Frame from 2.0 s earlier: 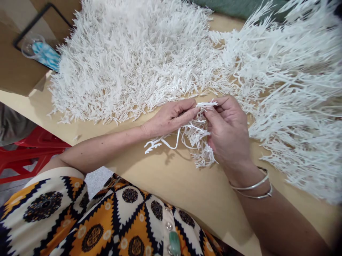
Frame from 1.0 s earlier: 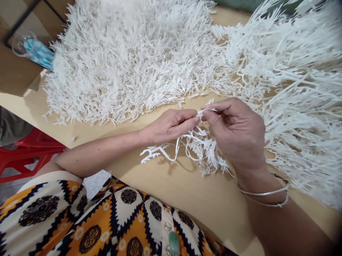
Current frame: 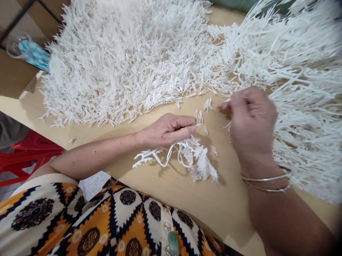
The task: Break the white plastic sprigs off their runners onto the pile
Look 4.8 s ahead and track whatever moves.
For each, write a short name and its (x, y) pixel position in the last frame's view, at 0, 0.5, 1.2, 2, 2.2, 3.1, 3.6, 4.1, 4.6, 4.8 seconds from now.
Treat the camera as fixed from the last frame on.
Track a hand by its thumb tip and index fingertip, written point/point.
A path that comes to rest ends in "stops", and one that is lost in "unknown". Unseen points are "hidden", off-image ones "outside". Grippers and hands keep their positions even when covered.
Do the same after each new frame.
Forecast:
white plastic runner with sprigs: (184, 149) (192, 129) (196, 126) (195, 126) (194, 128) (190, 125) (196, 130) (199, 128) (200, 133) (201, 135)
left hand: (204, 127)/(179, 132) (197, 101)/(191, 115) (204, 117)/(194, 114) (199, 120)/(192, 112) (200, 123)/(193, 114) (194, 102)/(188, 107) (203, 123)/(194, 123) (201, 119)/(190, 121) (203, 126)/(194, 124) (204, 130)/(194, 128)
right hand: (234, 95)/(228, 108) (215, 112)/(210, 109) (214, 113)/(214, 108) (209, 114)/(206, 109) (224, 107)/(220, 109) (200, 119)/(200, 117) (214, 108)/(220, 109) unknown

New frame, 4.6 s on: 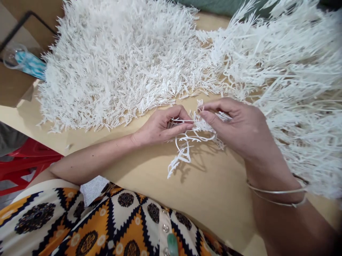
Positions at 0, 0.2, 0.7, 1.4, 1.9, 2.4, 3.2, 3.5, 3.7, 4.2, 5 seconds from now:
white plastic runner with sprigs: (192, 134) (194, 136) (192, 125) (189, 121) (188, 126) (193, 125) (193, 126) (196, 124) (191, 127) (193, 132) (190, 127)
left hand: (194, 128)/(187, 125) (195, 131)/(187, 130) (191, 118)/(181, 118) (190, 116)/(172, 115) (192, 116)/(188, 124) (199, 118)/(187, 132) (196, 120)/(182, 132) (196, 118)/(182, 131) (196, 120)/(181, 132) (198, 125)/(183, 136) (195, 119)/(181, 131)
right hand: (206, 110)/(205, 110) (234, 96)/(232, 99) (219, 110)/(215, 103) (232, 102)/(239, 83) (202, 112)/(202, 111) (223, 97)/(228, 101) unknown

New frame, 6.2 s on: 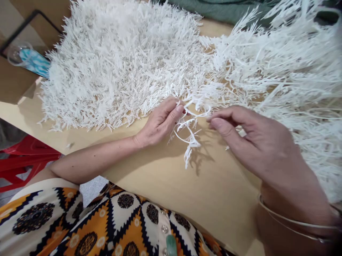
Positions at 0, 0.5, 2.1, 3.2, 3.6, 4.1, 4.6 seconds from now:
left hand: (184, 108)/(186, 117) (188, 110)/(189, 116) (197, 127)/(188, 122) (196, 125)/(184, 130) (198, 125)/(186, 129) (199, 126)/(186, 129) (197, 120)/(180, 126)
right hand: (211, 123)/(207, 123) (190, 127)/(188, 120) (195, 119)/(193, 124) (216, 125)/(220, 120) (191, 127)/(193, 132) unknown

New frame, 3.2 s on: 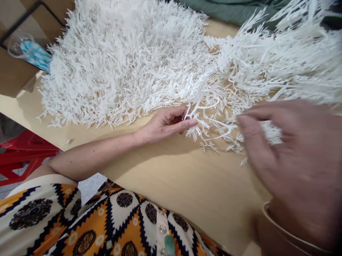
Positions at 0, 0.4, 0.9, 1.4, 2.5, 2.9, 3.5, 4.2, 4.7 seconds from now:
white plastic runner with sprigs: (201, 114) (194, 114) (198, 112) (200, 113) (194, 101) (192, 100) (188, 99) (187, 99) (180, 107)
left hand: (200, 125)/(186, 129) (201, 125)/(188, 129) (202, 126)/(188, 129) (201, 120)/(182, 126) (190, 101)/(187, 109) (184, 93)/(176, 107) (187, 98)/(181, 107) (189, 101)/(187, 102) (179, 92)/(172, 100)
right hand: (220, 125)/(223, 121) (193, 127)/(195, 132) unknown

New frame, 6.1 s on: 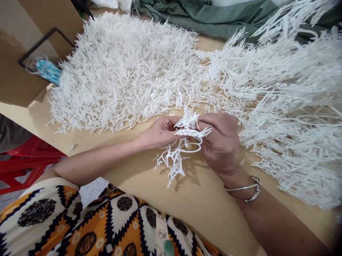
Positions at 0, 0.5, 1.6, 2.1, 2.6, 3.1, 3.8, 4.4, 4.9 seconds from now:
white plastic runner with sprigs: (183, 137) (169, 134) (173, 134) (174, 137) (173, 137) (174, 140) (172, 141) (176, 142) (175, 146)
left hand: (203, 139)/(193, 135) (187, 122)/(180, 128) (187, 123)/(175, 133) (179, 126)/(173, 133) (182, 125)/(178, 133) (181, 128)/(176, 134) (181, 130)/(176, 137) (189, 138)/(188, 139) (190, 139)/(180, 147)
right hand: (191, 132)/(188, 127) (210, 121)/(207, 107) (199, 120)/(193, 123) (238, 101)/(226, 105) (193, 124)/(189, 124) (224, 110)/(218, 104) (206, 117)/(207, 122) (194, 135)/(193, 132) (226, 131)/(216, 135)

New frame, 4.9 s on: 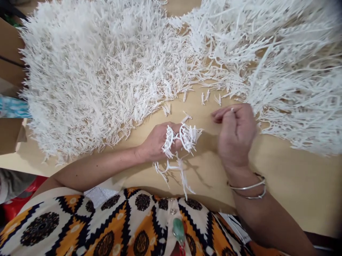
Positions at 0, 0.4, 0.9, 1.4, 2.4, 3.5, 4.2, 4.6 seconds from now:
white plastic runner with sprigs: (178, 146) (180, 146) (178, 143) (179, 149) (179, 148) (182, 152) (186, 160) (183, 150)
left hand: (192, 139)/(184, 143) (195, 142)/(185, 141) (189, 132)/(183, 139) (196, 142)/(182, 144) (195, 141)/(186, 142) (197, 148)/(189, 150) (197, 152)/(187, 157) (196, 144)/(185, 148)
right hand: (227, 111)/(217, 119) (196, 134)/(190, 120) (202, 120)/(198, 121) (205, 128)/(196, 111) (195, 132)/(193, 131) (192, 139)/(191, 133) (220, 114)/(220, 114) (197, 160)/(200, 140)

